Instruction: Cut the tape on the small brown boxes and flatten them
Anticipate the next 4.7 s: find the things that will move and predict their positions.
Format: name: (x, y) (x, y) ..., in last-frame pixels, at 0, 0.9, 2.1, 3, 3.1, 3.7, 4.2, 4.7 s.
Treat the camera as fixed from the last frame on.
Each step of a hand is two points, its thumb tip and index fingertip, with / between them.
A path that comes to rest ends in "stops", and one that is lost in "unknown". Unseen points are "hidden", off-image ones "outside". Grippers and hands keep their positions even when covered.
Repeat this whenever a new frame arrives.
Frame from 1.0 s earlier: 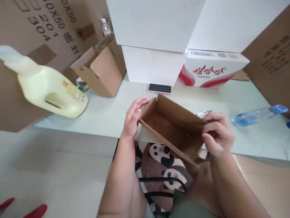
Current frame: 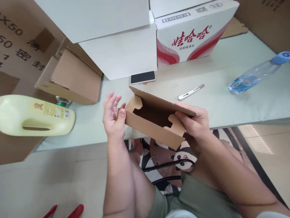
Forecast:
small brown cardboard box: (156, 118) (159, 118) (151, 108) (145, 114) (145, 115) (150, 114) (152, 114) (148, 115)
white utility knife: (190, 92) (190, 92) (190, 92) (190, 92) (190, 92) (181, 92) (180, 110) (167, 123)
left hand: (125, 111)/(115, 96) (137, 103)/(139, 97) (138, 117)/(139, 128) (130, 113)/(136, 103) (128, 113)/(136, 102) (134, 114)/(140, 103) (137, 114)/(142, 103) (137, 114)/(141, 104)
right hand: (176, 113)/(172, 106) (184, 111)/(171, 105) (173, 119)/(168, 95) (174, 103)/(177, 96) (176, 104)/(180, 101) (175, 101)/(177, 100) (178, 115)/(177, 106) (166, 125)/(156, 120)

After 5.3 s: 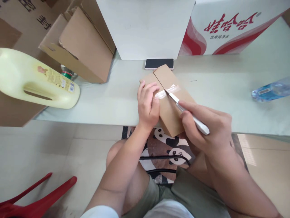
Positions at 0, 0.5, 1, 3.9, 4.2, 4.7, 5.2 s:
small brown cardboard box: (168, 101) (158, 96) (148, 98) (164, 117) (160, 87) (203, 62) (286, 13)
white utility knife: (188, 113) (257, 87) (184, 92) stops
left hand: (157, 97)/(161, 91) (141, 91)/(143, 81) (115, 85)/(131, 85) (143, 95)/(149, 97) (130, 89)/(134, 88) (137, 89)/(147, 86) (144, 85)/(154, 88)
right hand: (184, 113)/(173, 105) (252, 99)/(228, 87) (180, 118)/(173, 106) (198, 97)/(198, 101) (233, 92)/(206, 97) unknown

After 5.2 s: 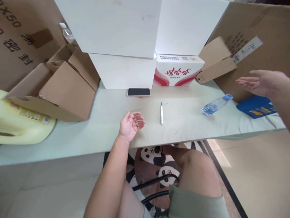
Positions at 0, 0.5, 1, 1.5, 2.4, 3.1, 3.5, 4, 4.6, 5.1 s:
small brown cardboard box: (57, 92) (57, 92) (72, 97) (136, 126) (131, 114) (138, 117) (141, 120) (151, 124) stops
white utility knife: (161, 114) (161, 114) (161, 114) (161, 114) (161, 114) (161, 114) (161, 114) (173, 102) (169, 114) (159, 120)
left hand: (130, 112)/(139, 114) (92, 123)/(97, 124) (58, 138)/(62, 140) (89, 127)/(92, 113) (99, 114)/(103, 109) (120, 117)/(119, 109) (130, 117)/(133, 109) (138, 123)/(139, 115) stops
right hand: (250, 73)/(249, 76) (117, 113)/(113, 107) (66, 109)/(73, 107) (151, 132)/(153, 123) (155, 133)/(146, 123) (146, 136)/(142, 133) (167, 121)/(161, 116) (173, 111)/(171, 107) (157, 106)/(158, 111) (147, 119)/(147, 115)

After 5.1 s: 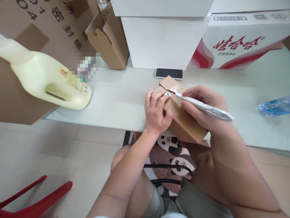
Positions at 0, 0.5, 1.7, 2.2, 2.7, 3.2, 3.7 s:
small brown cardboard box: (181, 112) (183, 112) (180, 107) (183, 107) (186, 108) (164, 97) (181, 93)
white utility knife: (202, 105) (203, 103) (201, 112) (260, 109) (213, 102) (195, 100) (195, 100)
left hand: (170, 108)/(170, 97) (170, 107)/(171, 98) (171, 105)/(172, 97) (171, 105)/(170, 97) (168, 105)/(168, 97) (134, 90)/(135, 88) (148, 96)/(152, 94)
right hand: (183, 103)/(184, 98) (186, 100)/(189, 96) (187, 109)/(190, 111) (229, 103)/(232, 106) (204, 109)/(206, 99) (202, 111)/(181, 111) (185, 116)/(187, 106)

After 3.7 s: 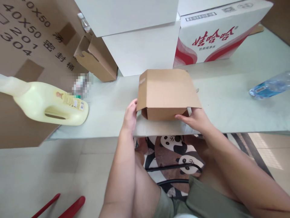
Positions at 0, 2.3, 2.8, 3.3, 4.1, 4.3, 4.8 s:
small brown cardboard box: (167, 94) (156, 98) (212, 63) (257, 36) stops
small brown cardboard box: (97, 59) (97, 59) (97, 59) (97, 59) (103, 65) (101, 70) (162, 114)
right hand: (175, 115)/(177, 105) (197, 101)/(189, 99) unknown

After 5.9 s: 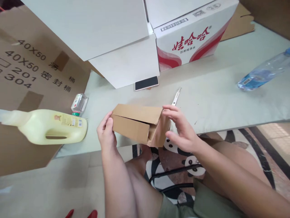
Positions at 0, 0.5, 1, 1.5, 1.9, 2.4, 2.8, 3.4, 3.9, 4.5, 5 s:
small brown cardboard box: (140, 124) (137, 124) (134, 110) (149, 109) (147, 121) (157, 124) (165, 129) (163, 127) (163, 128) stops
white utility knife: (176, 97) (176, 97) (176, 97) (176, 97) (176, 99) (193, 94) (185, 110) (188, 112) (181, 114) (172, 123) (176, 123)
right hand: (163, 132)/(160, 115) (151, 148)/(144, 135) (152, 137)/(147, 108) (165, 118)/(162, 115) (170, 107)/(170, 101) (175, 105)/(174, 95) (153, 117)/(152, 111) (159, 119)/(156, 113) (156, 121)/(152, 117) (152, 128)/(149, 128) (153, 125)/(150, 126)

